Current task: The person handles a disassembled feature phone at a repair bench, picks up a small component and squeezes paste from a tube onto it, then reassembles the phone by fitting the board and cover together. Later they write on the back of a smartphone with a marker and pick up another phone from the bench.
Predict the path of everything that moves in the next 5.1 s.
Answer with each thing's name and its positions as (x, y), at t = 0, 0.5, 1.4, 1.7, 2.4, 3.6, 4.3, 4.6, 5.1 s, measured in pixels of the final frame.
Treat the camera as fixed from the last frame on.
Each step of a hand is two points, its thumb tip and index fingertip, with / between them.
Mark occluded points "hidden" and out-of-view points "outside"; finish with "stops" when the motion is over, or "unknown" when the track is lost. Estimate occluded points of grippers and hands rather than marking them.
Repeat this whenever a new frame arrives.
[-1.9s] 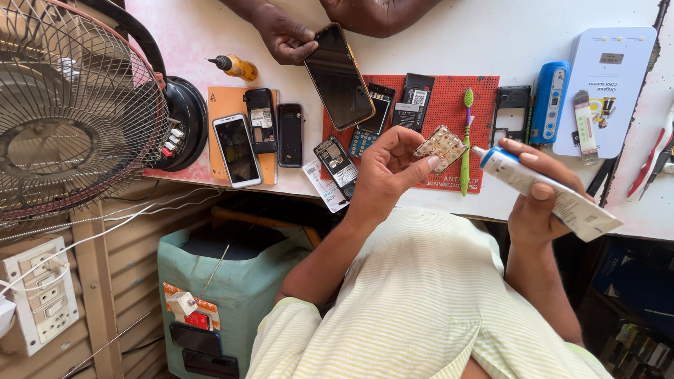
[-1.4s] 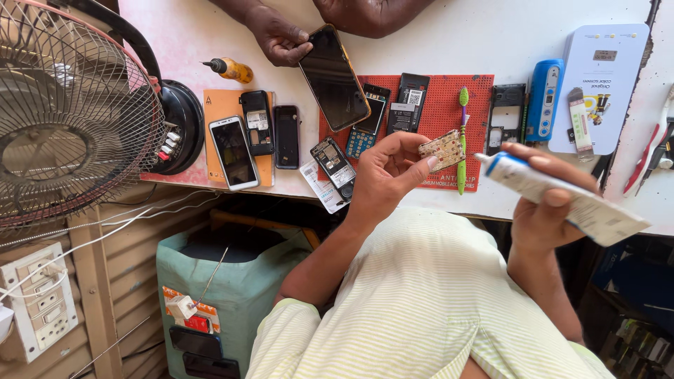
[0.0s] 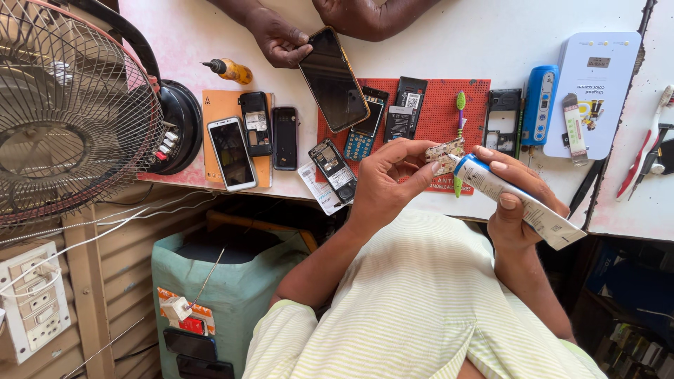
white and blue glue tube: (518, 200) (521, 201) (533, 198) (543, 194) (504, 214) (522, 209) (532, 207) stops
right hand: (508, 197)/(497, 163) (513, 197)/(503, 164) (525, 193)/(516, 162) (535, 189)/(527, 157) (493, 210)/(485, 178) (513, 202)/(503, 173) (525, 203)/(516, 173) (527, 203)/(517, 173) (525, 194)/(518, 167)

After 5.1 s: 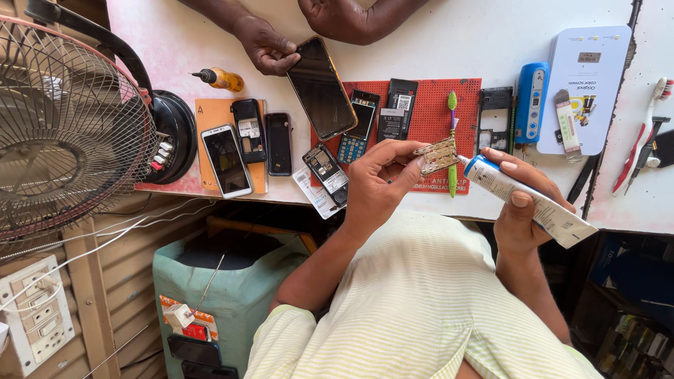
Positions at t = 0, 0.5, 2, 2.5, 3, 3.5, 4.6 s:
white keypad membrane: (437, 156) (423, 164) hidden hidden hidden hidden (417, 159)
white and blue glue tube: (528, 200) (576, 182) (552, 175) (554, 172) (572, 166) (568, 164) (552, 160)
green and purple toothbrush: (453, 139) (453, 139) (430, 146) (431, 147) (437, 142) stops
left hand: (421, 161)/(425, 146) (414, 169)/(417, 157) (446, 130)/(433, 114) (445, 126)/(441, 114) (480, 181)/(481, 167) (480, 183)/(481, 167) (476, 161)/(471, 180)
right hand: (519, 192)/(511, 165) (583, 174)/(558, 157) (532, 181)/(538, 165) (540, 178)/(542, 161) (561, 173)/(563, 152) (556, 172)/(558, 153) (529, 170)/(540, 153)

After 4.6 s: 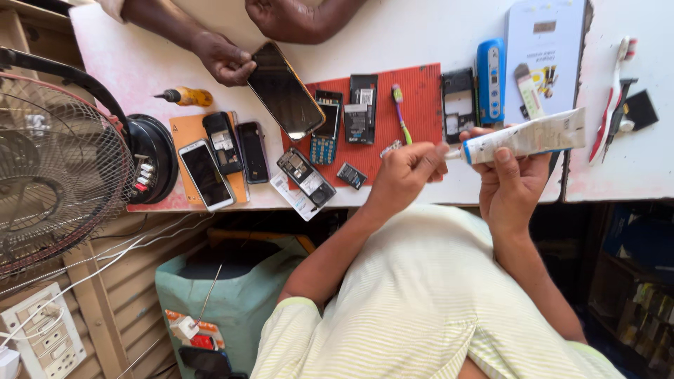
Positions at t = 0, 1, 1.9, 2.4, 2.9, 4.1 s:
white keypad membrane: (391, 151) (401, 151) (400, 166) (407, 180) (432, 168) (436, 172)
white and blue glue tube: (522, 137) (439, 119) (428, 109) stops
small clear tube cap: (452, 154) (439, 159) hidden hidden (444, 157) (444, 157)
left hand: (448, 146)/(448, 166) (408, 165)/(392, 128) (411, 181)/(398, 140) (408, 196)/(404, 147) (328, 134)/(304, 122) (342, 153)/(314, 125)
right hand: (503, 149)/(513, 130) (437, 133)/(455, 107) (437, 158)/(440, 141) (425, 164)/(424, 159) (460, 169)/(463, 165) (451, 170)/(452, 164)

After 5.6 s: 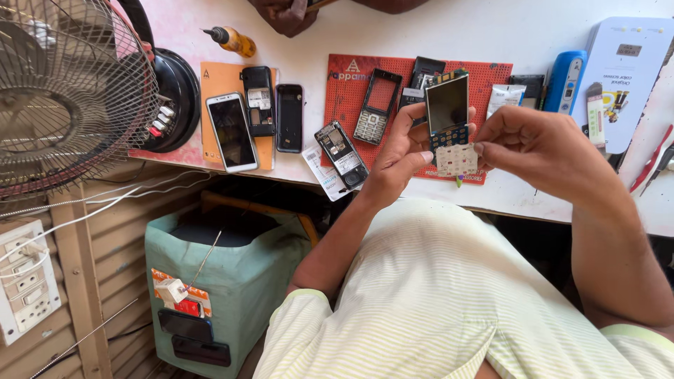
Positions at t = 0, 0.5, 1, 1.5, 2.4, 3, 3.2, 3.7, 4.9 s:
white keypad membrane: (456, 159) (455, 154) (454, 154) (476, 122) (446, 125) (460, 129) (445, 146) stops
phone circuit board with screen: (450, 119) (452, 119) (452, 120) (415, 118) (419, 109) (401, 92) (417, 104) (435, 115) (438, 114)
left hand: (425, 159)/(438, 105) (432, 165)/(438, 112) (427, 168)/(436, 111) (433, 144)/(411, 111) (426, 129)/(405, 97) (411, 118)/(395, 73) (408, 142)/(407, 90) (421, 163)/(422, 104) (433, 158)/(430, 106)
right hand: (481, 147)/(478, 145) (480, 143)/(478, 142) (479, 143)/(478, 141) (511, 114)/(506, 116) (471, 130)/(475, 117) (481, 127)/(488, 124) (469, 147)/(470, 144) stops

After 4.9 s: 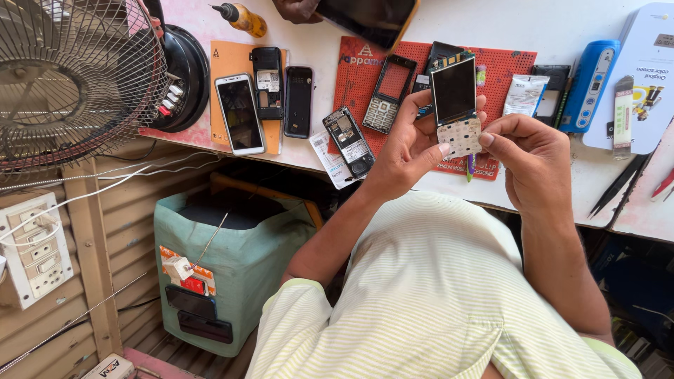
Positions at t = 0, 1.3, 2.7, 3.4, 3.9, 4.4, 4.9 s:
white keypad membrane: (459, 138) (454, 139) (452, 155) (452, 148) (444, 148) (496, 156) (527, 121)
phone circuit board with screen: (455, 103) (451, 105) (450, 118) (452, 112) (443, 116) (503, 125) (528, 95)
black smartphone in gold-edged case: (369, 17) (369, 17) (369, 17) (369, 17) (369, 17) (333, 27) (337, 3)
left hand: (446, 150)/(446, 95) (440, 144)/(441, 96) (441, 169)/(432, 105) (440, 174)/(431, 101) (435, 173)/(428, 102) (367, 51)/(314, 27) (367, 18)/(309, 11)
right hand: (485, 138)/(485, 133) (481, 138)/(486, 128) (476, 148)/(475, 135) (474, 161)/(478, 143) (461, 154)/(471, 134) (508, 158)/(521, 144) (541, 128)/(548, 117)

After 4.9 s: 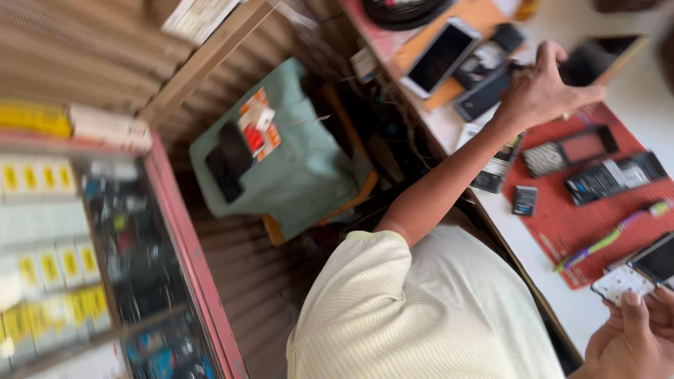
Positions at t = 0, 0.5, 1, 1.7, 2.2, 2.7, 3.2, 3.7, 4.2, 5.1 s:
white keypad membrane: (623, 285) (605, 222) (593, 209) (583, 207) (578, 210) (574, 220) (566, 220) (522, 230) (578, 252) (544, 255)
phone circuit board with screen: (648, 268) (617, 202) (603, 187) (588, 185) (580, 189) (579, 200) (574, 191) (535, 206) (604, 234) (564, 241)
black smartphone in gold-edged case: (600, 61) (297, 115) (227, 149) (221, 178) (222, 176) (219, 172) (221, 170) hidden hidden (254, 171)
left hand: (598, 95)/(555, 47) (317, 136)/(286, 132) (246, 145)/(213, 155) (238, 177)/(206, 185) (245, 182)/(203, 177) (239, 177)/(199, 168) (240, 175)/(192, 164) (515, 214)/(526, 175) (568, 260)/(606, 226) (532, 257)/(560, 226)
right hand: (629, 301)/(646, 299) (616, 231)/(626, 220) (610, 219)/(616, 206) (599, 219)/(600, 205) (591, 219)/(586, 216) (588, 233)/(587, 226) (578, 230)/(583, 221) (536, 239)/(548, 229) (579, 266)/(600, 262) (551, 299)/(560, 294)

